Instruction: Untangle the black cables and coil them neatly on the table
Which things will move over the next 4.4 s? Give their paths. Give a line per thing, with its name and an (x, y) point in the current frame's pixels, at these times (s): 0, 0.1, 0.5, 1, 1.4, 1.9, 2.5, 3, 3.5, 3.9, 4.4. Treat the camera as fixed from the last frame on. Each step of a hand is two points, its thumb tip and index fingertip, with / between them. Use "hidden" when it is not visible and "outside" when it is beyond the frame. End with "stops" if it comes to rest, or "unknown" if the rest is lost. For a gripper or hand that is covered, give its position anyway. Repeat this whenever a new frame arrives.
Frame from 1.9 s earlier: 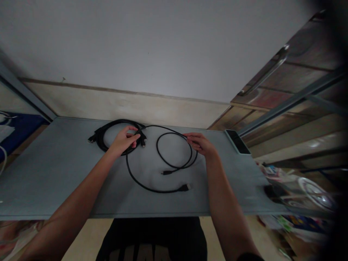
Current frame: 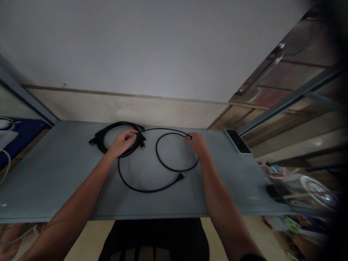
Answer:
left hand: (136, 135)/(138, 133) (139, 138)/(139, 136) (139, 139)/(141, 136) (139, 136)/(141, 133) (139, 135)/(141, 131) (135, 134)/(138, 130) (131, 132)/(134, 130) (132, 136)/(132, 134) (125, 131)/(126, 130) (126, 133)/(127, 132) (117, 128)/(118, 125)
right hand: (185, 138)/(184, 139) (186, 137)/(185, 138) (189, 133)/(186, 133) (187, 141)/(189, 144) (190, 136)/(189, 134) (183, 138)/(178, 135) (203, 129)/(199, 125) (192, 144)/(187, 141) (193, 141)/(188, 138) (193, 140)/(188, 135) (192, 145)/(187, 143)

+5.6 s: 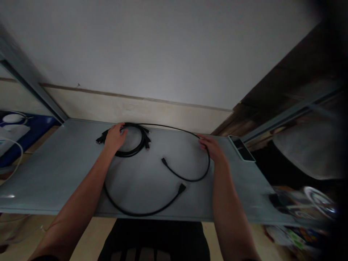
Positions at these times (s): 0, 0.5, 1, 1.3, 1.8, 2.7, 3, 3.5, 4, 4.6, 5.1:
single black HDMI cable: (162, 161) (158, 160) (154, 168) (157, 169) (157, 169) (156, 172) (156, 169) (162, 167) (165, 162) (169, 160) (179, 162)
left hand: (125, 130)/(125, 125) (124, 127)/(124, 124) (149, 143)/(153, 138) (176, 206)/(170, 193) (178, 214)/(179, 194) unknown
right hand: (199, 142)/(197, 137) (175, 143)/(175, 143) (171, 176)/(163, 174) (177, 193)/(176, 193) (175, 215)/(178, 207) (195, 192)/(190, 189) (199, 190)/(205, 197) (212, 194)/(217, 204) (211, 182)/(214, 188) (202, 196)/(207, 186) (215, 185)/(218, 185)

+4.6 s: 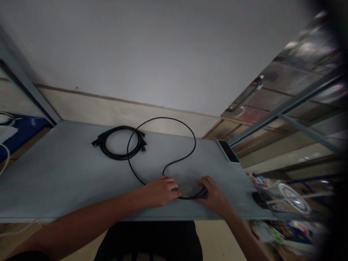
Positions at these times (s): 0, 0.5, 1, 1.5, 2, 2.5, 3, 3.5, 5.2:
single black HDMI cable: (164, 162) (173, 164) (171, 166) (170, 165) (174, 161) (171, 157) (168, 159) (177, 160) (168, 167)
left hand: (177, 199)/(183, 194) (166, 199)/(169, 198) (152, 206)/(155, 204) (158, 203)/(150, 199) (153, 201)/(144, 203) (151, 200)/(143, 205) (155, 217)/(147, 219) (165, 173)/(153, 181) (151, 147)/(151, 151)
right hand: (195, 196)/(199, 186) (206, 185)/(208, 185) (201, 176)/(203, 172) (193, 174)/(190, 166) (226, 136)/(226, 127) (211, 127)/(207, 124) (193, 139)/(190, 138) (194, 137)/(184, 140) (208, 150)/(205, 149)

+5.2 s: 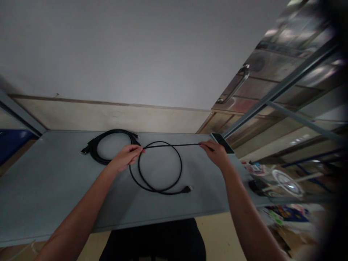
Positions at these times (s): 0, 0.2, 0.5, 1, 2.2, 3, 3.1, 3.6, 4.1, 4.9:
single black HDMI cable: (162, 167) (160, 167) (154, 173) (159, 160) (159, 167) (153, 177) (152, 181) (156, 169) (154, 178) (155, 168)
left hand: (143, 148)/(143, 153) (139, 147)/(140, 151) (135, 156)/(135, 156) (139, 138)/(138, 147) (148, 145)/(151, 148) (149, 150)/(152, 160) (150, 151)/(150, 161) (148, 147)/(150, 151) (151, 155)/(151, 159) (146, 147)/(150, 145)
right hand: (202, 145)/(199, 144) (203, 147)/(201, 148) (193, 148)/(194, 154) (180, 138)/(179, 136) (170, 140)/(167, 142) (155, 156)/(150, 150) (151, 161)/(147, 153) (165, 144)/(165, 144) (155, 155)/(153, 159) (164, 146)/(159, 142)

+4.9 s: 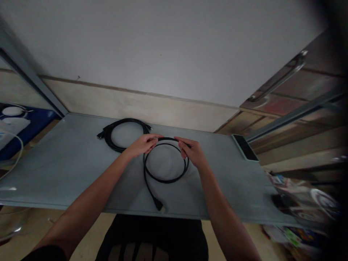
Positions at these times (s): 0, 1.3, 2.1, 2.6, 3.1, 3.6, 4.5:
single black HDMI cable: (166, 163) (162, 172) (164, 167) (166, 160) (169, 160) (167, 170) (171, 170)
left hand: (160, 141)/(164, 138) (164, 146)/(166, 145) (163, 143)/(163, 142) (160, 141)/(161, 139) (163, 142)/(163, 139) (164, 148)/(165, 146) (163, 153)/(167, 149)
right hand: (179, 141)/(174, 137) (167, 147)/(166, 151) (173, 143)/(168, 141) unknown

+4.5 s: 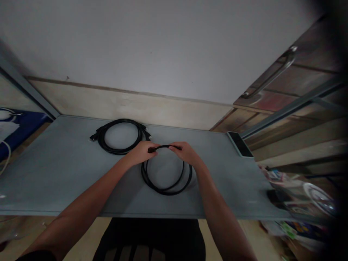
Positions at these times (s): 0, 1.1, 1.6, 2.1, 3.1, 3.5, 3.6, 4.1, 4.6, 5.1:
single black HDMI cable: (166, 170) (161, 164) (158, 174) (162, 164) (165, 148) (159, 141) (153, 140) (122, 134) (126, 136) (144, 155)
coiled bundle of black cables: (120, 136) (120, 136) (120, 136) (120, 136) (120, 136) (120, 136) (120, 136) (121, 137) (125, 139) (143, 158)
left hand: (158, 153)/(162, 148) (147, 150)/(146, 149) (156, 149)/(160, 150) (159, 148)/(157, 149) (151, 134)/(147, 139) (143, 132)/(145, 126) (137, 129)/(138, 123) (107, 123)/(110, 121) (117, 125)/(117, 124) (132, 139)/(132, 140)
right hand: (169, 147)/(166, 148) (172, 148)/(169, 150) (165, 149)/(161, 150) (170, 146)/(168, 145) (182, 138)/(180, 130) (178, 138)/(176, 130) (170, 139)/(169, 131) (139, 128)/(140, 126) (141, 129)/(142, 126) (155, 141)/(155, 139)

